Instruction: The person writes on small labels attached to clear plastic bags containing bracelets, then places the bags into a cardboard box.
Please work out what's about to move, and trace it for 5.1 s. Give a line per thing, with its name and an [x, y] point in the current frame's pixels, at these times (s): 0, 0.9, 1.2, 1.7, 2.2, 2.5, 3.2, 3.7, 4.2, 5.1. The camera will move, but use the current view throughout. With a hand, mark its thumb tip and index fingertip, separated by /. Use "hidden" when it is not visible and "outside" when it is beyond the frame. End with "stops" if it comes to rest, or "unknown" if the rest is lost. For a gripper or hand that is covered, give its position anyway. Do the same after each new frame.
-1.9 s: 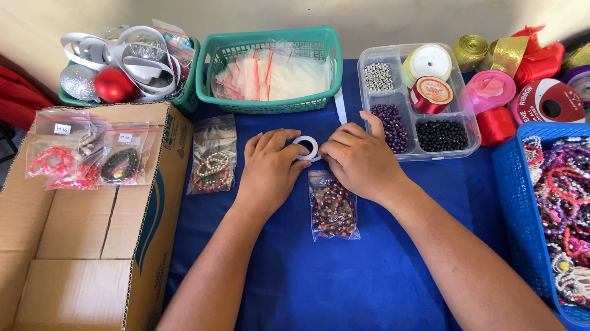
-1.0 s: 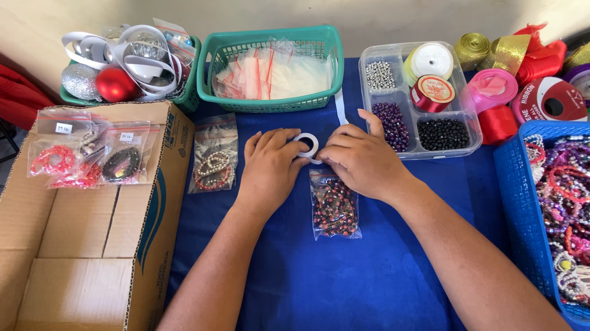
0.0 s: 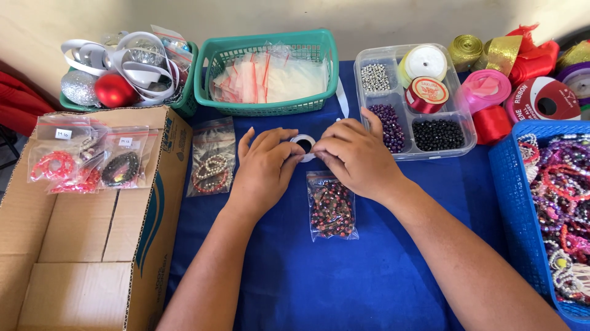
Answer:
small white sticker label: hidden hidden hidden hidden [315, 146] [319, 142] [328, 154] [329, 184] [333, 181] [329, 185]
left hand: [298, 158]/[298, 154] [300, 154]/[304, 148] [301, 153]/[305, 149] [301, 154]/[304, 150] [300, 155]/[304, 150] [298, 156]/[302, 150] [306, 170]/[317, 153] [308, 175]/[316, 155] [325, 185]/[323, 181] [326, 199]/[325, 181]
right hand: [318, 158]/[318, 156] [311, 156]/[314, 146] [311, 157]/[312, 149] [313, 157]/[313, 150] [318, 151]/[319, 149] [322, 147]/[324, 145] [339, 153]/[337, 147] [341, 190]/[338, 180] [343, 189]/[339, 181] [343, 194]/[337, 185]

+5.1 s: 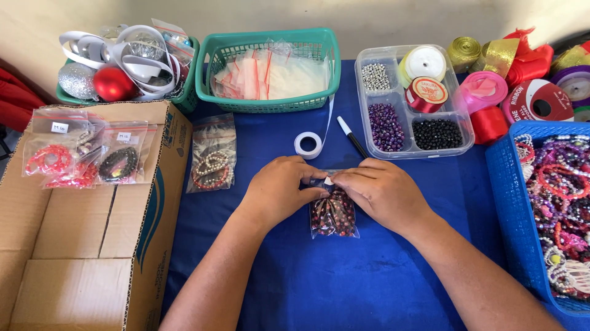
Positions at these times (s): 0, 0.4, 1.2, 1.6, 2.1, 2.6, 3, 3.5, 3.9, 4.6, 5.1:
clear bag of dark red bead bracelets: [333, 205] [333, 205] [333, 205] [334, 206] [343, 208] [354, 192] stops
small white sticker label: [328, 181] [329, 183] [326, 184] [330, 183] [333, 179] [337, 175] stops
black marker with white end: [356, 143] [356, 143] [356, 143] [356, 143] [359, 150] [397, 159] [406, 151] [404, 151] [392, 155] [371, 163] [370, 163]
white marker cap: [344, 126] [344, 126] [344, 126] [344, 126] [343, 129] [365, 163] [356, 163] [339, 167] [326, 170] stops
left hand: [325, 195]/[324, 177] [326, 197]/[323, 177] [325, 197]/[323, 179] [327, 205]/[324, 183] [339, 210]/[333, 181] [364, 232]/[342, 166] [356, 188]/[327, 143] [323, 158]/[324, 156] [338, 177]/[325, 169] [338, 186]/[324, 172] [337, 186]/[323, 172]
right hand: [342, 189]/[337, 180] [342, 191]/[335, 181] [342, 195]/[331, 184] [362, 190]/[337, 186] [376, 177]/[389, 175] [407, 148]/[413, 148] [400, 143]/[389, 149] [404, 141]/[387, 148] [370, 153]/[363, 147] [345, 166]/[346, 168] [344, 166]/[345, 167]

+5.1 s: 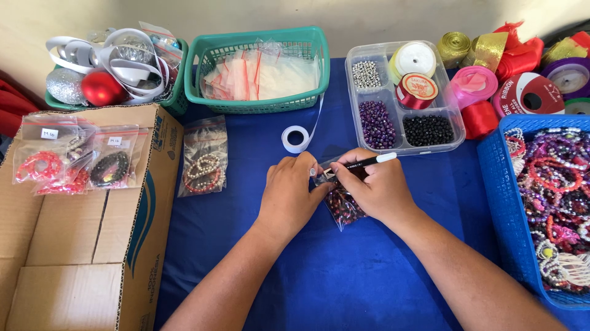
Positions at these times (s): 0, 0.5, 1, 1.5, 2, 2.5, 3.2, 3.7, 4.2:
black marker with white end: [361, 164] [367, 162] [368, 160] [365, 162] [365, 161] [394, 154] [387, 162] [380, 168] [384, 138]
white marker cap: [313, 171] [313, 170] [318, 172] [318, 173] [319, 173] [308, 159] [322, 168] [327, 172] [380, 109]
left hand: [329, 187]/[315, 173] [330, 186]/[314, 172] [332, 181]/[323, 171] [331, 181]/[321, 172] [332, 182]/[322, 173] [315, 166]/[312, 164] [332, 173]/[324, 164] [337, 182]/[334, 166] [331, 183]/[316, 164]
right hand: [336, 167]/[337, 168] [339, 165]/[344, 166] [342, 161]/[348, 163] [340, 163]/[345, 165] [341, 163]/[346, 164] [360, 153]/[362, 160] [367, 155]/[361, 159] [351, 168]/[346, 169] [366, 148]/[388, 122]

